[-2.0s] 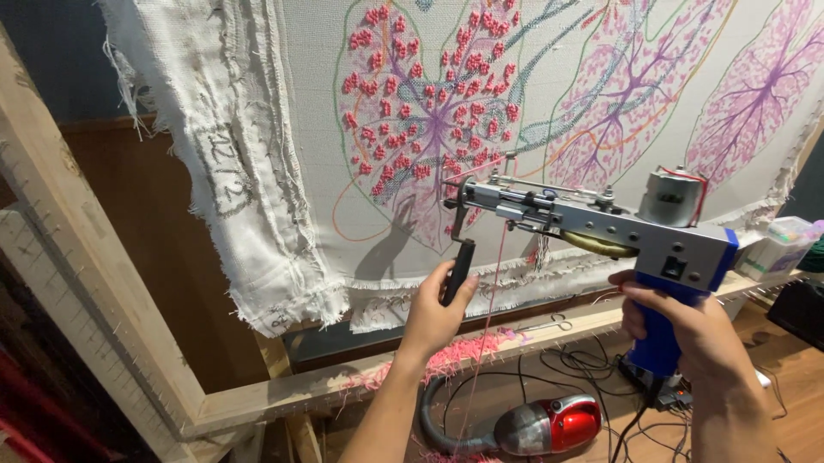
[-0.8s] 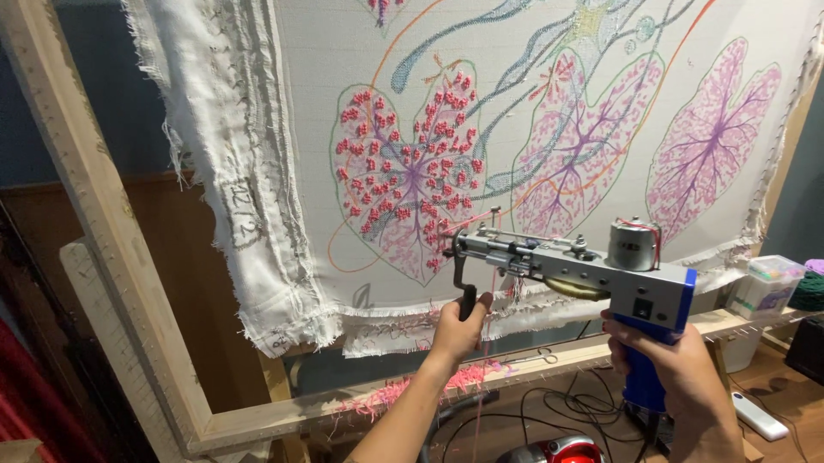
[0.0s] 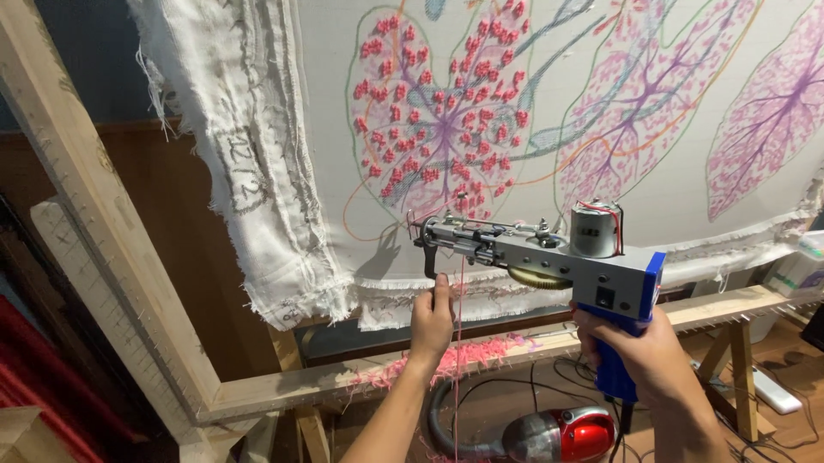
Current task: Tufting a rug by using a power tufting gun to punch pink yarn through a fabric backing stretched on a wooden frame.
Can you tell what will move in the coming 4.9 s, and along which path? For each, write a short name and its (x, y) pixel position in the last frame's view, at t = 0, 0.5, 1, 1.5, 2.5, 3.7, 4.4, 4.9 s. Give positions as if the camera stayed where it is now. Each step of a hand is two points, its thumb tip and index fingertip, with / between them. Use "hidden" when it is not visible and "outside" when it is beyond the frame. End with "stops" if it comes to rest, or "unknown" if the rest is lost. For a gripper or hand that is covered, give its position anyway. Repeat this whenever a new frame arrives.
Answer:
blue and silver tufting gun: (564, 268) (548, 268) (539, 268) (485, 275) (552, 264) (532, 264) (498, 263) (519, 253)
left hand: (443, 280)/(457, 307) (431, 283)/(441, 317) (424, 281)/(438, 311) (400, 266)/(407, 296) (452, 283)/(461, 287) (455, 302)/(453, 306) (440, 270)/(440, 272) (453, 271)/(453, 256)
right hand: (585, 323)/(583, 312) (567, 324)/(568, 313) (554, 324)/(554, 315) (478, 325)/(478, 324) (567, 327)/(563, 306) (539, 322)/(529, 304) (495, 319)/(493, 306) (519, 310)/(513, 294)

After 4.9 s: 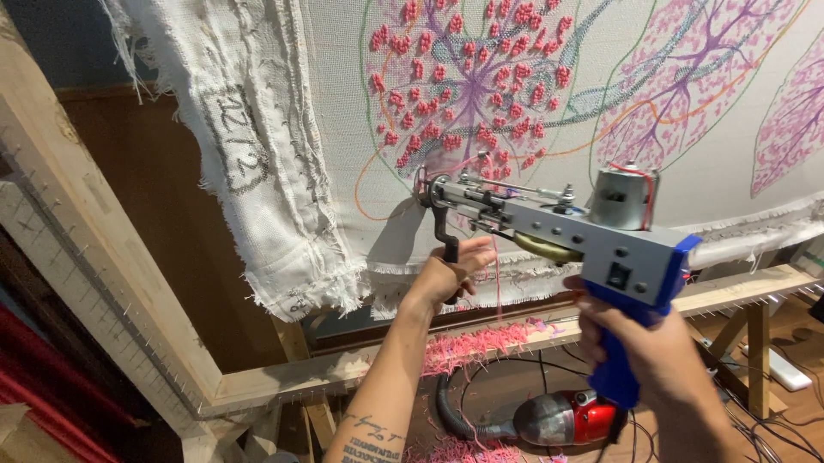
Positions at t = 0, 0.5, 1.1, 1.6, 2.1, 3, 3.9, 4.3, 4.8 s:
blue and silver tufting gun: (579, 238) (678, 237) (671, 242) (616, 248) (584, 246) (546, 255) (608, 246) (664, 246) (618, 245)
left hand: (495, 255)/(490, 236) (520, 246)/(531, 250) (526, 258)/(531, 265) (508, 295)/(509, 302) (503, 267)/(499, 270) (486, 258)/(479, 254) (506, 260)/(512, 262) (534, 280)/(528, 283) (520, 286)/(520, 282)
right hand: (587, 309)/(573, 288) (696, 322)/(664, 297) (695, 326)/(668, 303) (643, 324)/(627, 309) (598, 315)/(586, 302) (554, 317)/(548, 308) (624, 318)/(605, 294) (685, 329)/(661, 301) (645, 319)/(627, 296)

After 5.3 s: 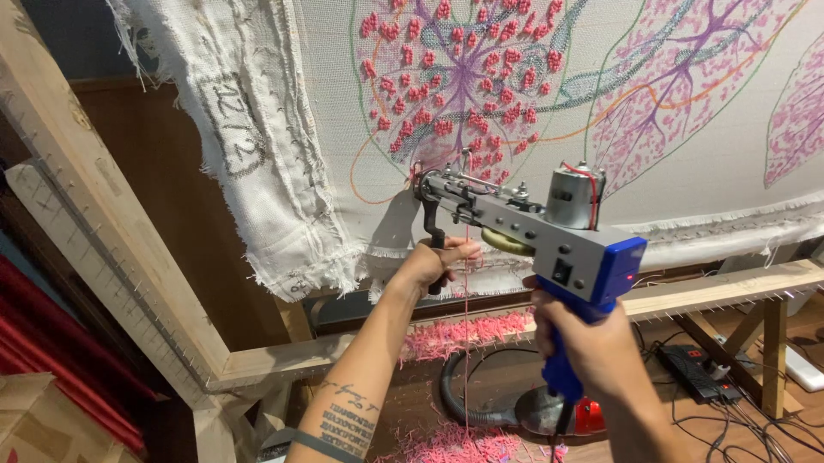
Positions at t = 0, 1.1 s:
blue and silver tufting gun: (538, 238) (605, 228)
left hand: (476, 245)/(474, 244) (495, 243)/(506, 243)
right hand: (538, 305)/(532, 289) (618, 304)/(598, 281)

